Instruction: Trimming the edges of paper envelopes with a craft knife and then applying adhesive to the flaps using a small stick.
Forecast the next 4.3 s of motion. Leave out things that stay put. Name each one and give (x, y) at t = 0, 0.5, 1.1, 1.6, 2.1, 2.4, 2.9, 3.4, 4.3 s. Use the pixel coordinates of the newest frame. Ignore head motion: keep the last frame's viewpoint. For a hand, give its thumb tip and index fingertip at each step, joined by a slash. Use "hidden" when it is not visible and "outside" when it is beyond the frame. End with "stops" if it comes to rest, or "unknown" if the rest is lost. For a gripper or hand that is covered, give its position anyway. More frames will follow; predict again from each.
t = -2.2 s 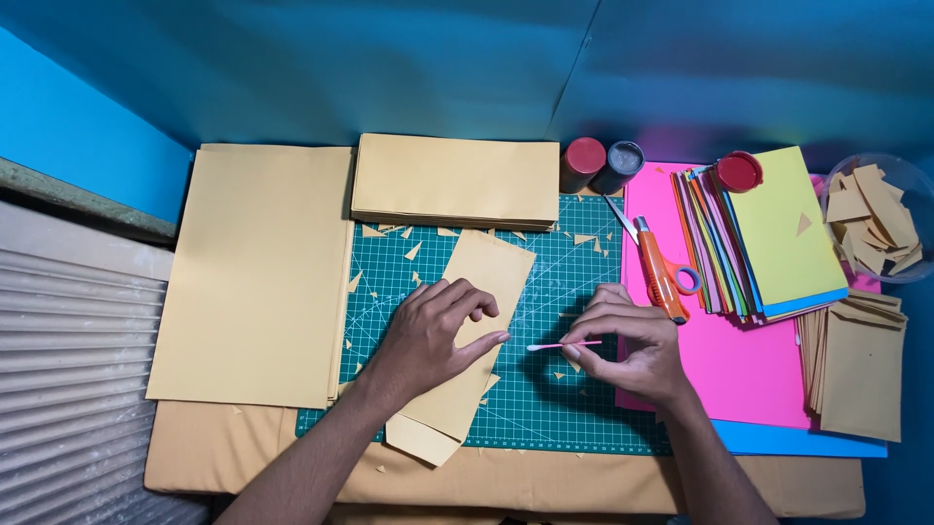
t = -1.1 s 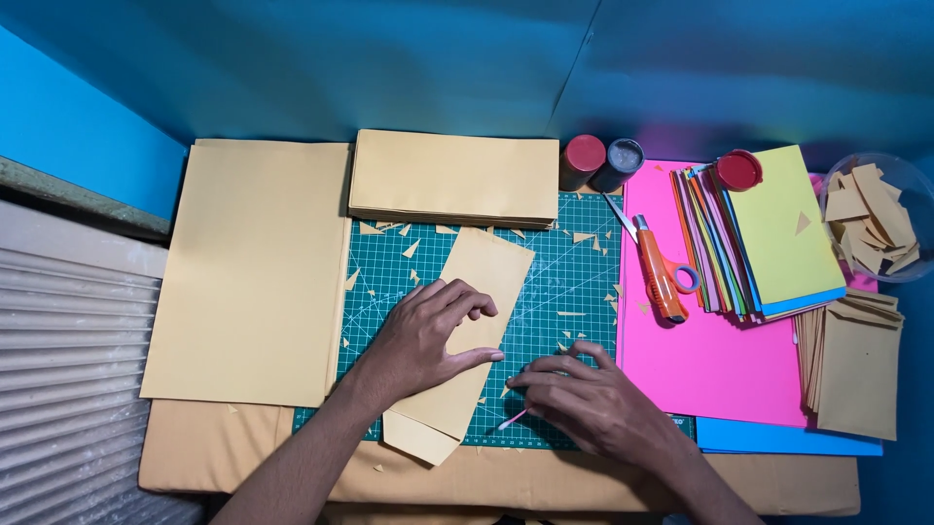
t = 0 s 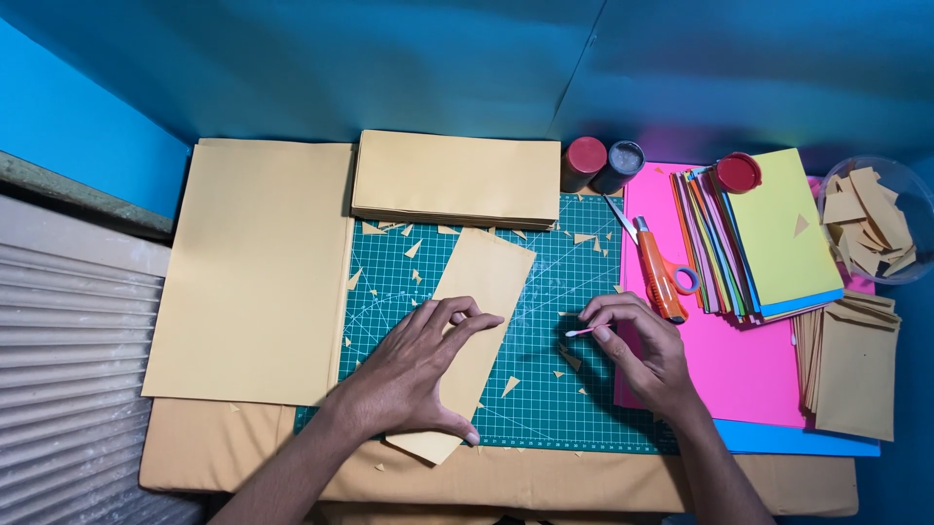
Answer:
tan paper envelope with open flap: (461, 346) (460, 345) (451, 348) (457, 345) (447, 354) (428, 364) stops
pink cotton swab stick: (588, 330) (605, 257) (627, 162) (643, 167) stops
left hand: (481, 449)/(494, 324) (483, 315)/(473, 323) (489, 329)/(498, 278) (476, 309)/(436, 239) (486, 309)/(450, 239) (473, 310)/(449, 249) stops
right hand: (599, 326)/(588, 324) (643, 252)/(645, 250) (627, 175)/(630, 150) (514, 370)/(518, 306) (505, 367)/(500, 310) (497, 385)/(497, 307) (498, 481)/(477, 405) (491, 491)/(475, 418) (533, 427)/(563, 346)

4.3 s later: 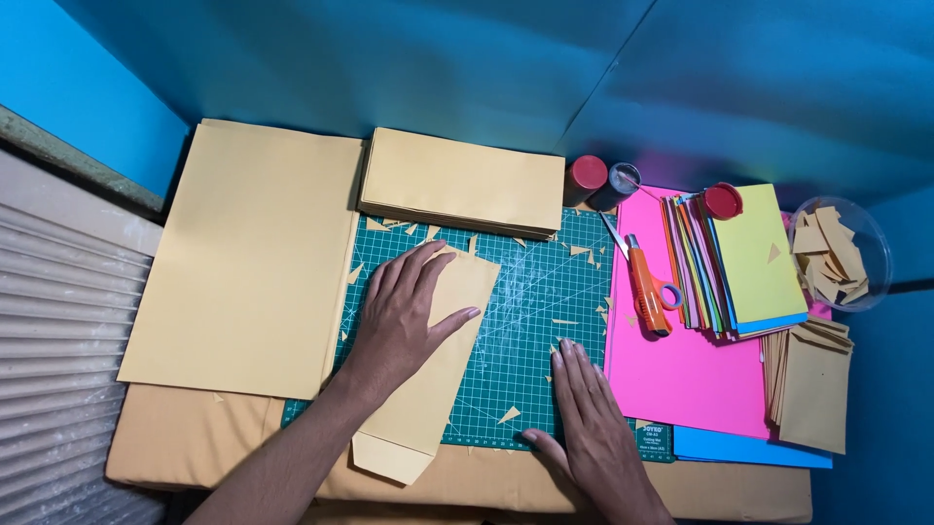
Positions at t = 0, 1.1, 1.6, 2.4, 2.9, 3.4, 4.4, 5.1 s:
tan paper envelope with open flap: (426, 363) (437, 389) (441, 399) (460, 363) (457, 372) (453, 371) (431, 337) (457, 324)
left hand: (475, 313)/(453, 255) (476, 311)/(453, 256) (472, 309)/(474, 295) (439, 258)/(421, 247) (457, 281)/(420, 228) (453, 274)/(405, 217) (407, 248)/(352, 218) (406, 244)/(358, 226)
right hand: (522, 431)/(556, 353) (548, 284)/(542, 277) (475, 305)/(473, 269) (529, 267)/(520, 254) (479, 285)/(465, 295) (473, 292)/(457, 302) (485, 357)/(477, 361) (535, 311)/(538, 317)

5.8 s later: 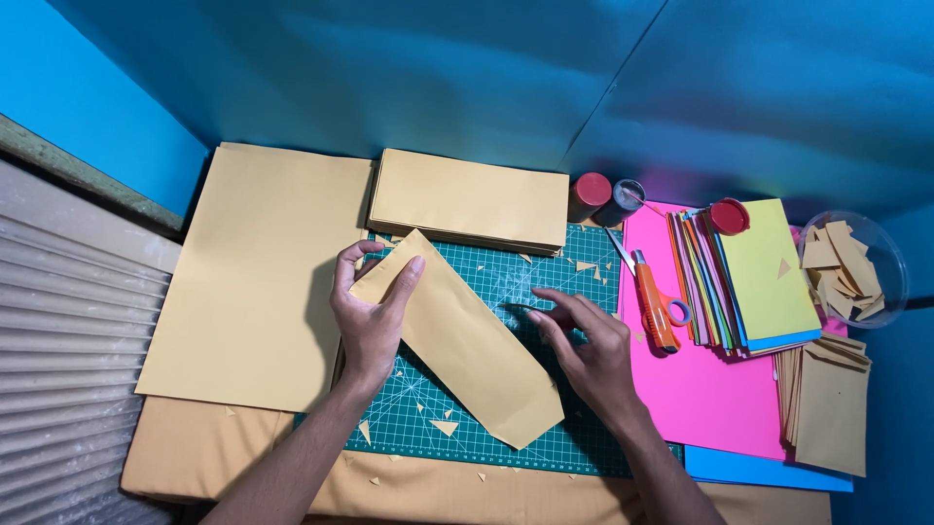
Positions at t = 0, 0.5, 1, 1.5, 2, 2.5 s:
tan paper envelope with open flap: (466, 341) (469, 344) (455, 320) (455, 324) (459, 327) (462, 332)
left hand: (418, 262)/(378, 246) (422, 262)/(381, 248) (398, 251)/(363, 248) (402, 255)/(366, 249) (405, 258)/(366, 250) (411, 259)/(371, 253)
right hand: (536, 315)/(535, 293) (513, 347)/(513, 360) (561, 313)/(547, 324) (563, 310)/(560, 313) (565, 306)/(557, 299) (533, 342)/(529, 325)

